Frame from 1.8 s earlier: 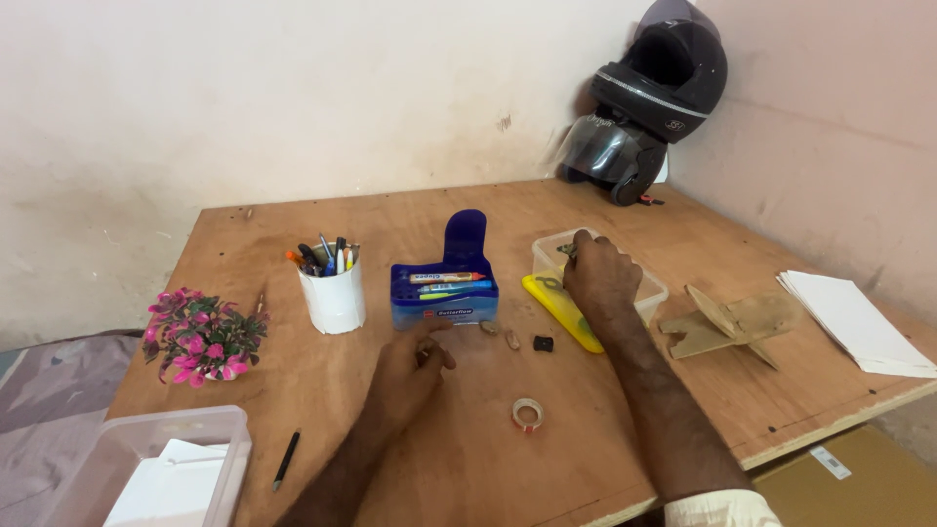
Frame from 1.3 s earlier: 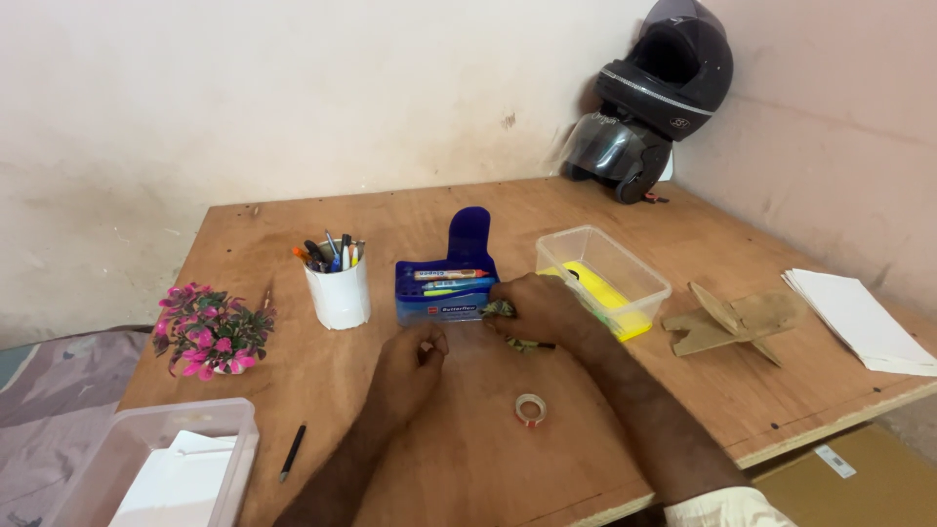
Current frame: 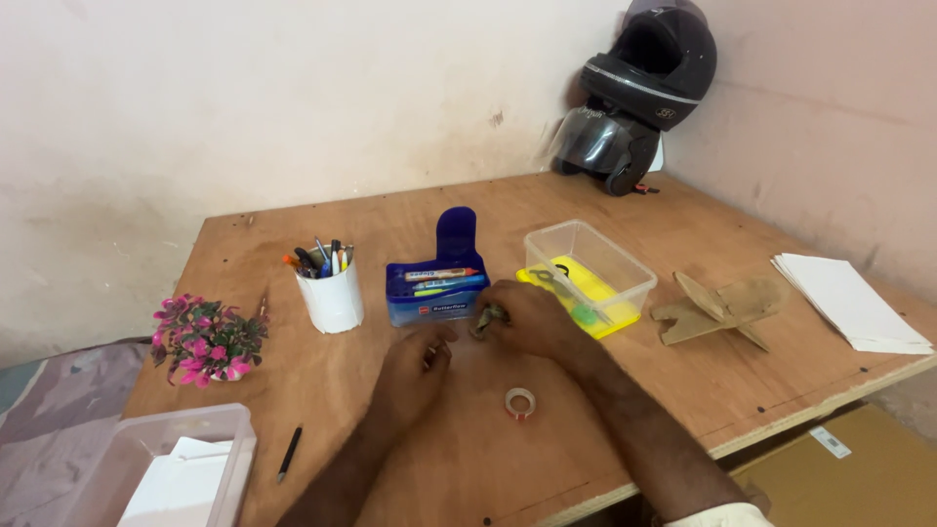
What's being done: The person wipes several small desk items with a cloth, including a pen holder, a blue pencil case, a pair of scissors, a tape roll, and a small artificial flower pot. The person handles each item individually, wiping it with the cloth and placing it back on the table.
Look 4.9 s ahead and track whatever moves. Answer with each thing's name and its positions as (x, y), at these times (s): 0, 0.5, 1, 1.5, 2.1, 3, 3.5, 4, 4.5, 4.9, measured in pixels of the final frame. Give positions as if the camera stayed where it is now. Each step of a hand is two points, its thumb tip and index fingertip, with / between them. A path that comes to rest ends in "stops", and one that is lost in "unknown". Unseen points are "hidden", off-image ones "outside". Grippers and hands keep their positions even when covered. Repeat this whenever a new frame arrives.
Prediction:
green patterned cloth: (489, 316) (491, 329) (479, 313) (438, 326) (465, 320) (475, 311) (575, 248) (520, 284) (466, 334) (463, 324)
small tape roll: (520, 403) (520, 403) (504, 388) (443, 343) (444, 338) (456, 321) (525, 300) (592, 279) stops
left hand: (444, 351)/(451, 334) (452, 364)/(461, 346) (497, 391)/(501, 382) (430, 330)/(438, 335) (448, 338)/(446, 332) (440, 349)/(442, 327) (445, 358)/(445, 355) (443, 354)/(445, 351) (460, 359)/(453, 324) (453, 352)/(445, 314)
right hand: (492, 324)/(482, 309) (497, 347)/(478, 329) (459, 331)/(470, 308) (449, 329)/(443, 321) (459, 332)/(454, 302) (466, 327)/(464, 305) (572, 256)/(582, 232) (511, 298)/(506, 275) (461, 346)/(451, 330) (454, 337)/(448, 334)

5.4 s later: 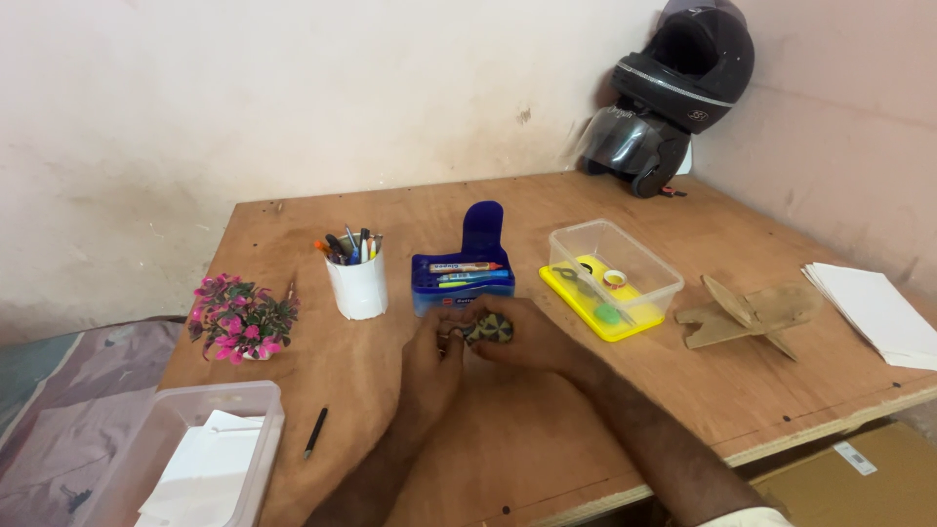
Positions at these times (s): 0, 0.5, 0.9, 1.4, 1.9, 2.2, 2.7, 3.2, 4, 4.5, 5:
green patterned cloth: (489, 328) (576, 256) (590, 246) (506, 327) (594, 252) (576, 262) (495, 325) (585, 257) (500, 321) (498, 337) (488, 342)
small black sharpener: (547, 282) (559, 246) (580, 256) (598, 264) stops
black pencil: (315, 432) (315, 432) (315, 432) (315, 432) (315, 432) (315, 432) (315, 432) (315, 432) (315, 432) (315, 432) (379, 368)
left hand: (457, 331)/(461, 313) (472, 339)/(472, 316) (472, 344)/(475, 322) (473, 344)/(479, 326) (482, 349)/(488, 332) (482, 348)/(488, 331) (476, 347)/(483, 328) (479, 349)/(483, 333) (443, 359)/(444, 345) (364, 398)/(364, 374) (383, 382)/(396, 360)
right hand: (479, 348)/(469, 322) (562, 258)/(573, 240) (580, 248)/(588, 235) (505, 340)/(504, 324) (582, 254)/(593, 243) (566, 266)/(575, 249) (483, 332)/(488, 319) (578, 260)/(589, 250) (493, 331)/(494, 315) (491, 352)/(488, 340) (489, 325)/(490, 313)

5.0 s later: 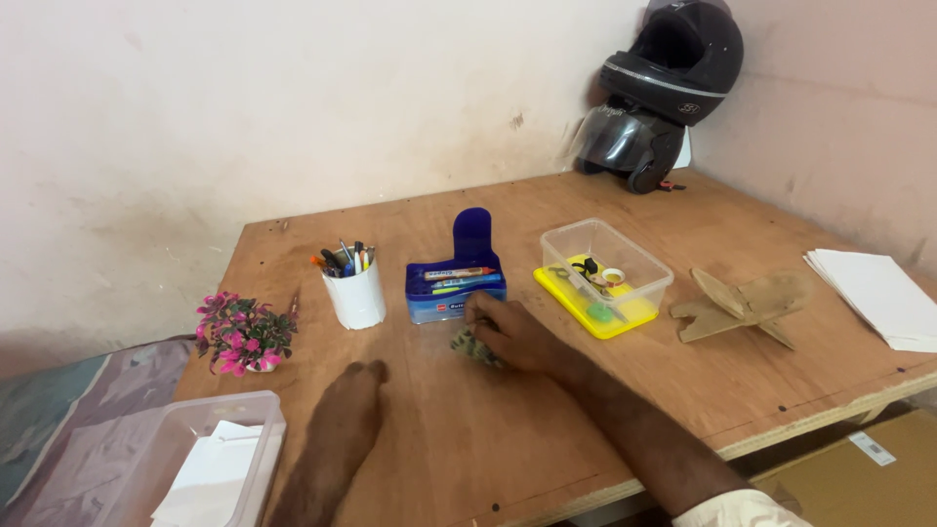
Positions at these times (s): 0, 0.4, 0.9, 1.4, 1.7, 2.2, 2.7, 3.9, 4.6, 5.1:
green patterned cloth: (473, 346) (460, 334) (449, 298) (371, 241) (332, 253) (302, 376) (332, 366) (461, 295) (417, 315) (424, 329)
black pencil: (363, 372) (404, 326) (452, 273) (337, 237) hidden hidden hidden hidden hidden hidden
pink artificial flowers in white pot: (243, 334) (243, 334) (243, 334) (243, 334) (243, 334) (225, 334) (271, 339) (392, 285) (390, 298) (392, 296)
left hand: (373, 389)/(385, 368) (440, 316)/(442, 305) (412, 301)/(411, 296) (393, 305)/(392, 289) (422, 328)/(421, 320) (444, 350)/(437, 348) (467, 372)/(461, 363) (408, 304)/(394, 286) (395, 314)/(392, 297) (398, 319)/(392, 300)
right hand: (472, 329)/(473, 317) (457, 314)/(462, 306) (446, 287)/(448, 263) (369, 236)/(370, 222) (335, 252)/(327, 236) (254, 366)/(261, 316) (293, 348)/(301, 320) (459, 272)/(475, 252) (423, 328)/(419, 310) (439, 342)/(413, 325)

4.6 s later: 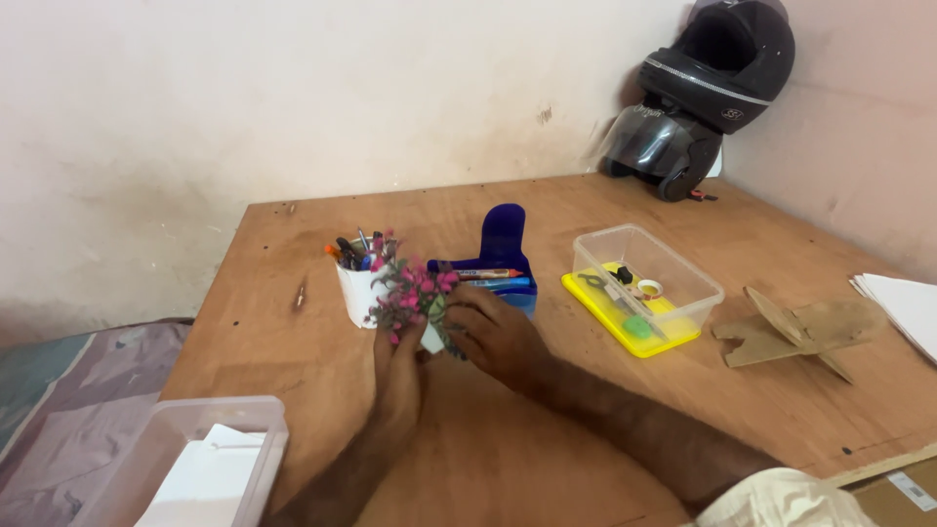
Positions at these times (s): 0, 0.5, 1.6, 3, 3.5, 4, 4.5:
green patterned cloth: (445, 322) (450, 338) (485, 357) (451, 336) (470, 300) (497, 316) (504, 293)
pink artificial flowers in white pot: (413, 300) (413, 297) (435, 307) (424, 296) (421, 297) (435, 302) (454, 323)
left hand: (419, 319)/(415, 299) (420, 324)/(412, 302) (424, 330)/(428, 309) (415, 319)/(422, 306) (412, 324)/(408, 302) (439, 331)/(415, 298) (447, 345)/(431, 305)
right hand: (449, 337)/(448, 317) (465, 353)/(440, 334) (476, 333)/(474, 313) (461, 365)/(443, 361) (481, 334)/(470, 320) (485, 323)/(480, 307) (513, 294)/(511, 277)

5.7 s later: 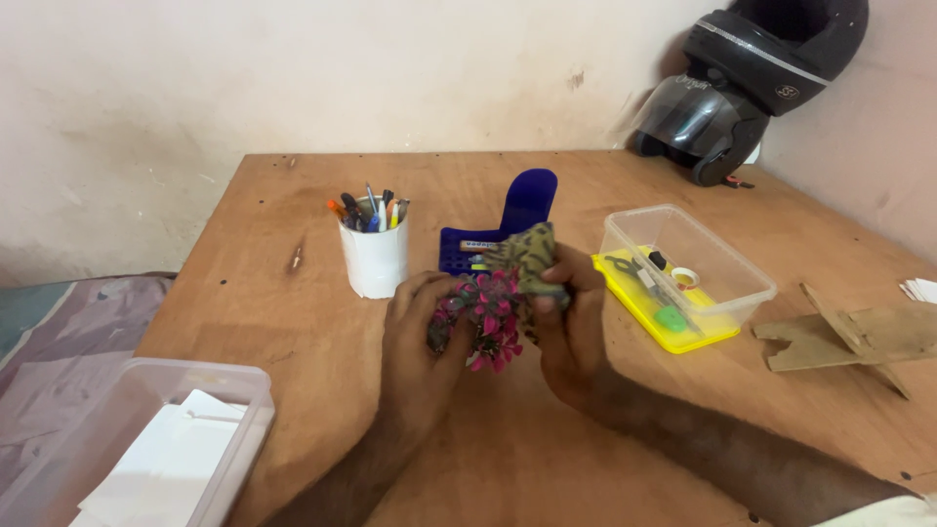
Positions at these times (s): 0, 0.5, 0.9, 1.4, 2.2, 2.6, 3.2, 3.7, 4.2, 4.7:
green patterned cloth: (530, 263) (496, 280) (529, 289) (491, 303) (492, 288) (506, 314) (503, 298) (505, 310) (518, 304) (510, 311)
left hand: (467, 320)/(458, 283) (459, 328)/(456, 272) (462, 330)/(463, 274) (457, 319)/(461, 277) (455, 323)/(466, 284) (455, 327)/(469, 291) (461, 333)/(469, 290) (456, 329)/(472, 295) (454, 335)/(468, 292) (451, 335)/(467, 292)
right hand: (537, 294)/(547, 269) (510, 317)/(507, 304) (537, 311)/(545, 290) (512, 324)/(497, 304) (508, 322)/(493, 295) (514, 331)/(509, 311) (502, 330)/(502, 305) (497, 346)/(498, 324) (509, 330)/(519, 312) (505, 349)/(510, 328)

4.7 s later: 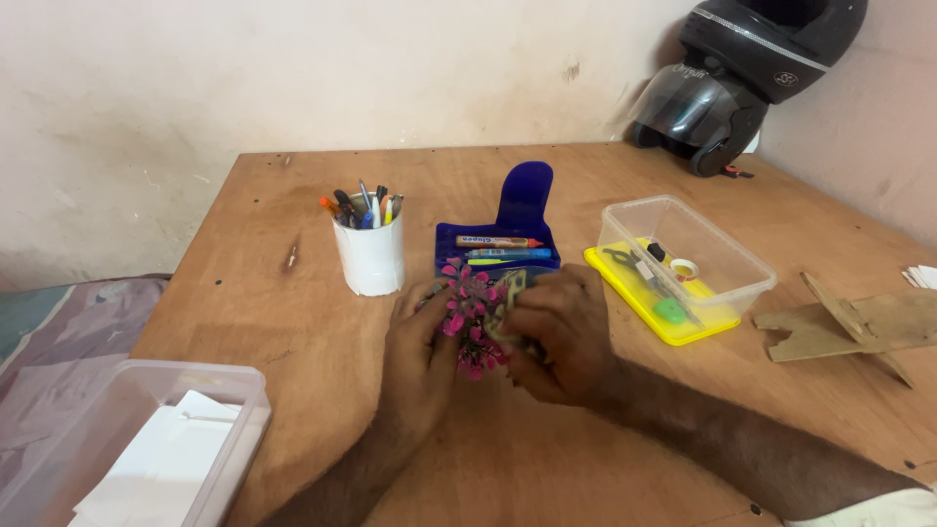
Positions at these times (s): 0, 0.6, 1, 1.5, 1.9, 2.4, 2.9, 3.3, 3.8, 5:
green patterned cloth: (507, 306) (511, 309) (500, 322) (513, 297) (512, 299) (523, 309) (512, 291) (509, 300) (512, 293) (508, 334)
left hand: (447, 331)/(464, 288) (458, 332)/(470, 293) (458, 332)/(469, 294) (447, 335)/(468, 288) (451, 331)/(469, 291) (460, 305)/(468, 287) (463, 326)/(472, 288) (467, 329)/(473, 286) (477, 318)/(481, 296) (467, 317)/(478, 294)
right hand: (502, 345)/(506, 324) (509, 317)/(516, 303) (497, 337)/(500, 319) (490, 337)/(484, 330) (489, 342)/(482, 335) (535, 332)/(530, 321) (504, 324)/(510, 316) (516, 323)/(518, 308) (505, 332)/(496, 319) (503, 348)/(497, 328)

